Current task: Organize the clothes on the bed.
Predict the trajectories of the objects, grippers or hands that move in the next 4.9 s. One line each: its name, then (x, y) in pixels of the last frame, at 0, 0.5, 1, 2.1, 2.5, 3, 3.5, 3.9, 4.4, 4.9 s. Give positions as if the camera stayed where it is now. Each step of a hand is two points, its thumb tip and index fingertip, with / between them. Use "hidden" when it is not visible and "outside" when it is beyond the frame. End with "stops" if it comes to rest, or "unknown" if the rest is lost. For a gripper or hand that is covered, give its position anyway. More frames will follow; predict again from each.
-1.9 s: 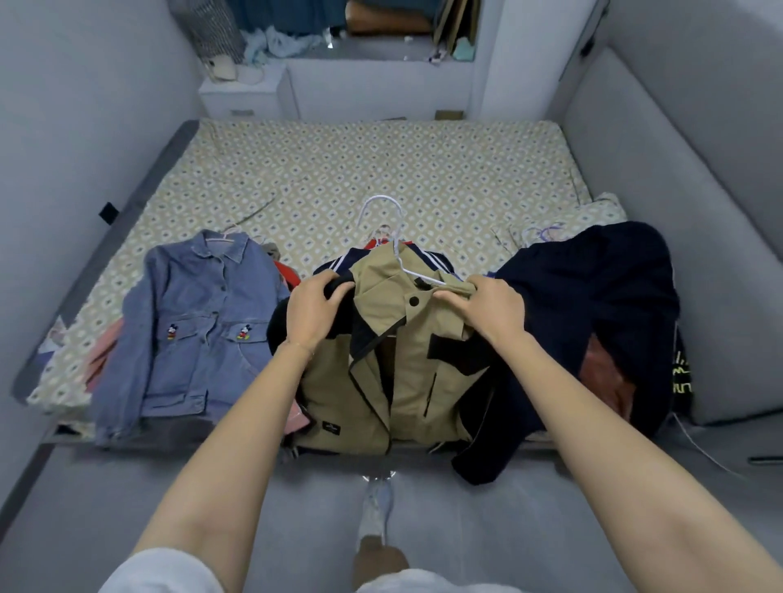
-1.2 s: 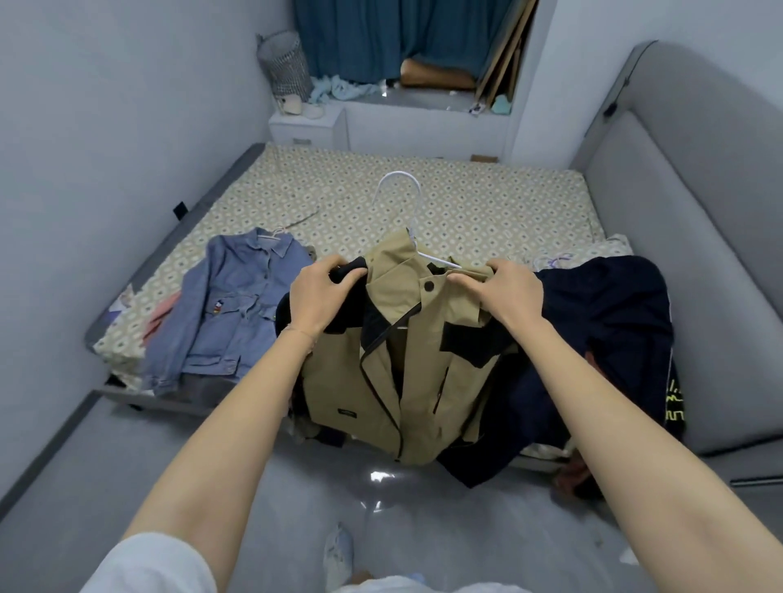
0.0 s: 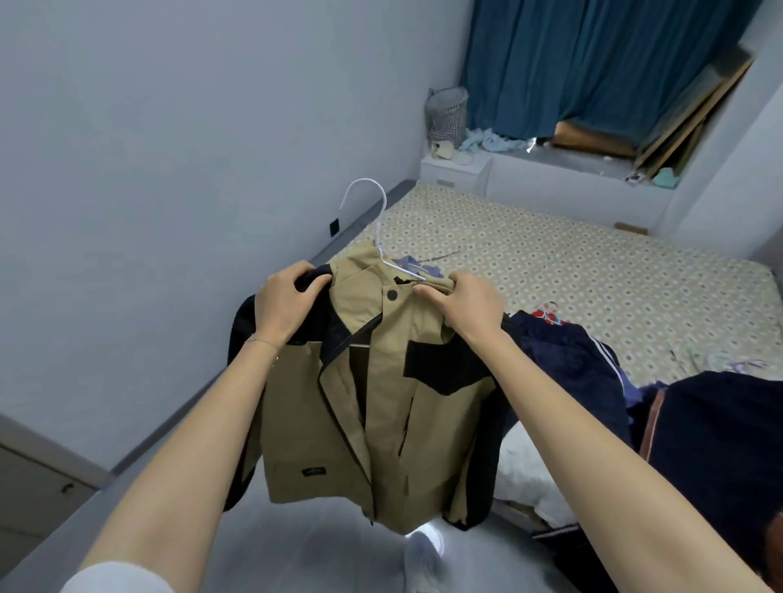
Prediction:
khaki and black jacket on hanger: (373, 397) (360, 333) (374, 321) (379, 349) (381, 348) (366, 330) stops
navy white-striped shorts on hanger: (569, 367) (569, 367) (569, 367) (569, 367) (569, 367) (569, 367) (569, 367) (569, 367) (569, 367) (535, 372)
left hand: (327, 274)/(320, 280) (328, 215)/(322, 222) (349, 203)/(344, 208) (392, 238)/(388, 242) (396, 247)/(396, 242) (437, 244)/(437, 236) (503, 288)/(498, 276) (517, 310)/(510, 296) (521, 328)/(517, 316) (530, 316)/(522, 307)
right hand: (415, 283)/(446, 294) (392, 219)/(420, 234) (394, 208)/(414, 217) (427, 248)/(437, 257) (434, 256)/(444, 254) (470, 264)/(484, 254) (548, 302)/(565, 290) (571, 327)/(589, 316) (555, 337)/(567, 328) (555, 331)/(568, 327)

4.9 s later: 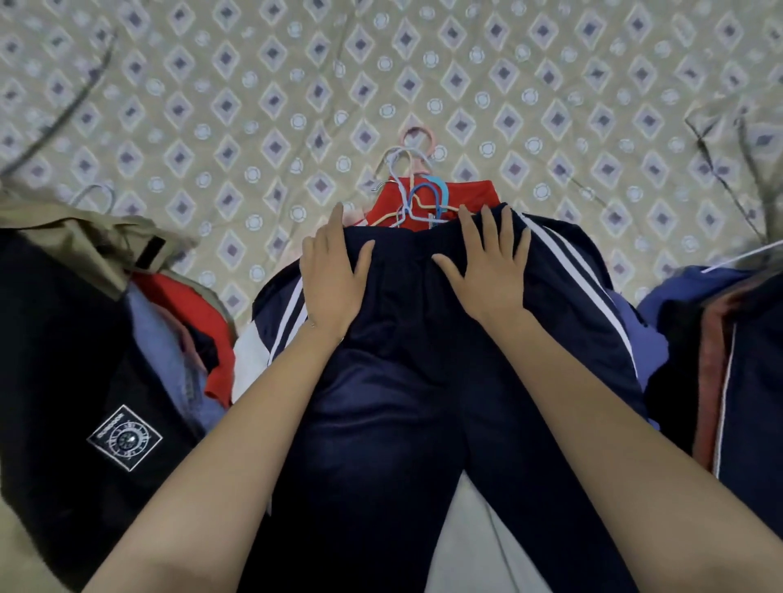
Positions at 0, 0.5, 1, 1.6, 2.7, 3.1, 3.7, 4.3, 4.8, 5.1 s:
navy white-striped shorts on hanger: (428, 391) (446, 446) outside hidden hidden hidden hidden outside outside outside
left hand: (366, 240)/(336, 211) (402, 329)/(385, 335) outside unknown
right hand: (440, 253)/(467, 212) (476, 298)/(504, 292) outside unknown

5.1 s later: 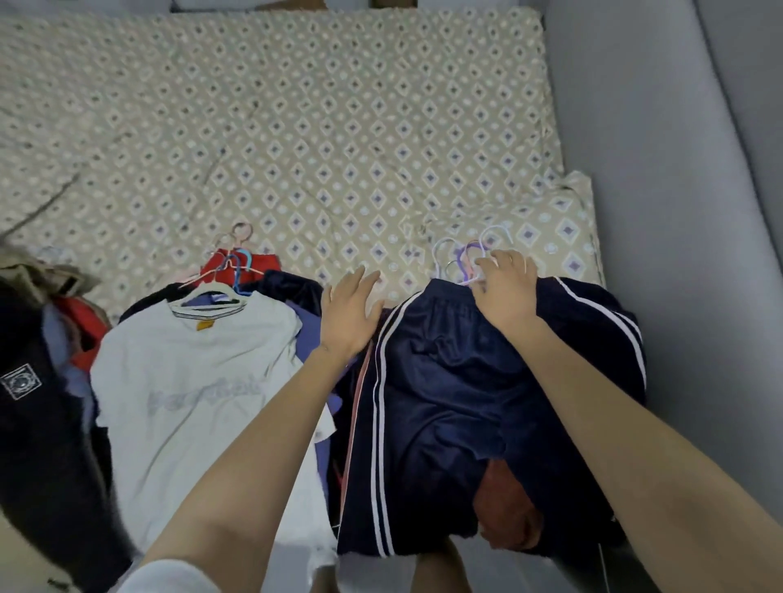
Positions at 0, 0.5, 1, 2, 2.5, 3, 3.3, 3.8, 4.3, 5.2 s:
white T-shirt on hanger: (202, 410) (202, 410) (202, 410) (234, 417) (212, 424) (156, 530) outside outside outside outside
left hand: (380, 299)/(375, 274) (185, 325)/(182, 290) (104, 352)/(97, 320) (164, 317)/(157, 309) (110, 328)/(110, 335) outside outside outside unknown
right hand: (475, 283)/(481, 264) (267, 321)/(285, 277) (191, 354)/(212, 311) (244, 314)/(266, 292) (220, 319)/(245, 330) (119, 468)/(181, 478) outside outside unknown

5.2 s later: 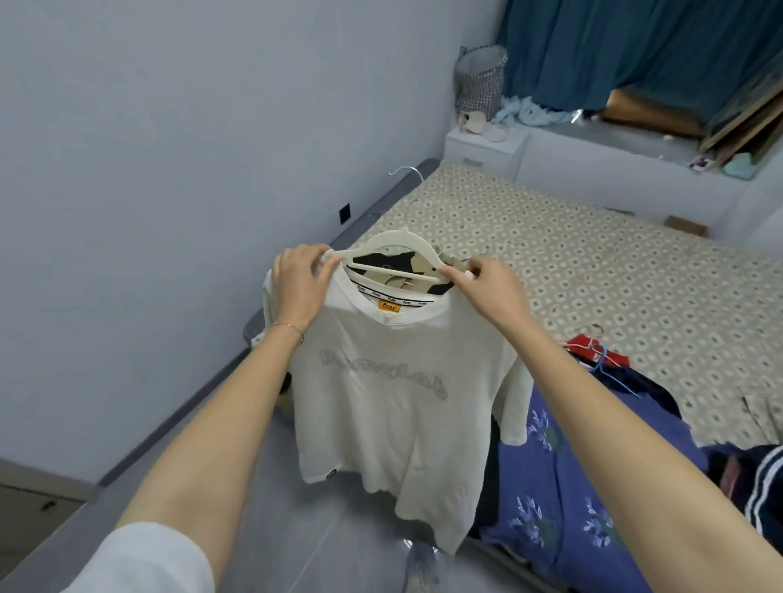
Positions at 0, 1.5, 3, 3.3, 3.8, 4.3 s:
white T-shirt on hanger: (391, 391) (396, 368) (374, 343) stops
purple floral top on hanger: (581, 489) (581, 489) (581, 489) (581, 489) (538, 504) (557, 481)
left hand: (335, 258)/(330, 257) (398, 251)/(396, 251) (567, 362)/(558, 345) (569, 376)/(560, 364) (568, 367)/(557, 366) (592, 357)/(587, 359)
right hand: (444, 267)/(472, 288) (450, 271)/(458, 273) (615, 390)/(634, 378) (609, 397)/(626, 388) (618, 398)/(626, 397) (657, 386)/(661, 395)

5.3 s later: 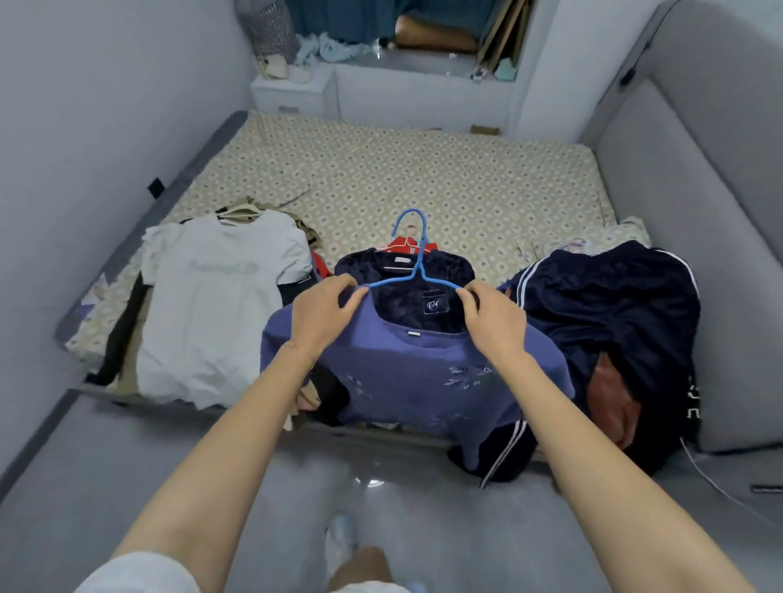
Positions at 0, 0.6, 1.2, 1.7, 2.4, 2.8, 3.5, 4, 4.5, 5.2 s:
purple floral top on hanger: (410, 373) (197, 407) (83, 363) (116, 299) (177, 267) (219, 293) stops
left hand: (364, 285)/(354, 294) (95, 284)/(101, 282) outside (50, 206)/(48, 214) (144, 179)/(144, 185) (194, 206)/(195, 210) (185, 214)/(188, 203) (192, 234)/(190, 217) (248, 249)/(244, 229) (317, 226)/(314, 211)
right hand: (462, 287)/(466, 300) (234, 275)/(250, 292) (126, 245)/(140, 261) (146, 197)/(155, 212) (201, 171)/(207, 176) (247, 204)/(250, 209) (233, 218)/(245, 201) (264, 242)/(281, 219) (317, 263)/(335, 236) (374, 238)/(396, 215)

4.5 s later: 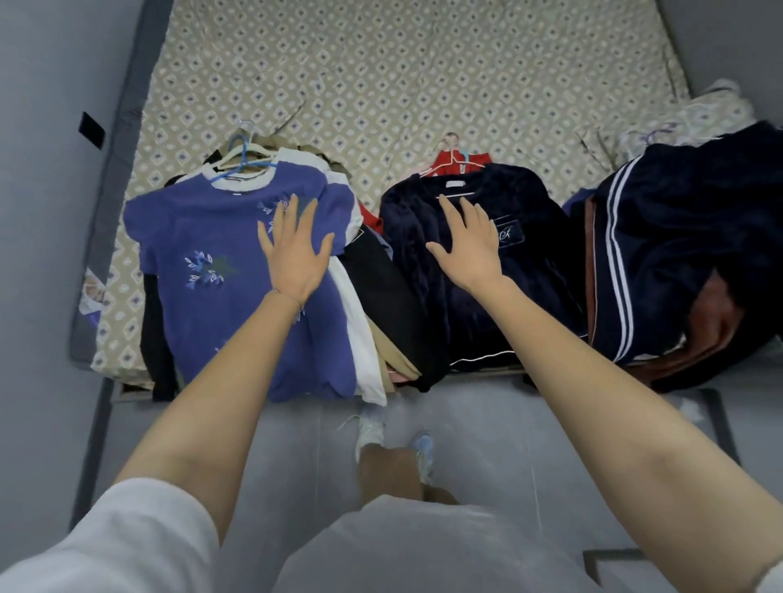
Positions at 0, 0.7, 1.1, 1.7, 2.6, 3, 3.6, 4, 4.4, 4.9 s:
dark navy velvet top on hanger: (483, 269) (483, 269) (483, 269) (483, 269) (477, 266) (490, 252) (495, 261) (500, 251) (522, 242) (597, 278)
left hand: (326, 233)/(308, 203) (397, 176)/(383, 152) (430, 162)/(415, 141) (440, 180)/(426, 166) (425, 195)/(421, 195) (449, 171)/(446, 169) (444, 176)/(443, 174) (448, 171)/(447, 171) (482, 147)/(472, 158) (574, 175)/(548, 189)
right hand: (432, 239)/(447, 195) (486, 183)/(509, 144) (513, 162)/(529, 127) (493, 171)/(499, 150) (499, 194)/(500, 177) (496, 172)/(506, 149) (500, 205)/(495, 202) (509, 159)/(507, 164) (548, 134)/(547, 143) (662, 151)/(663, 164)

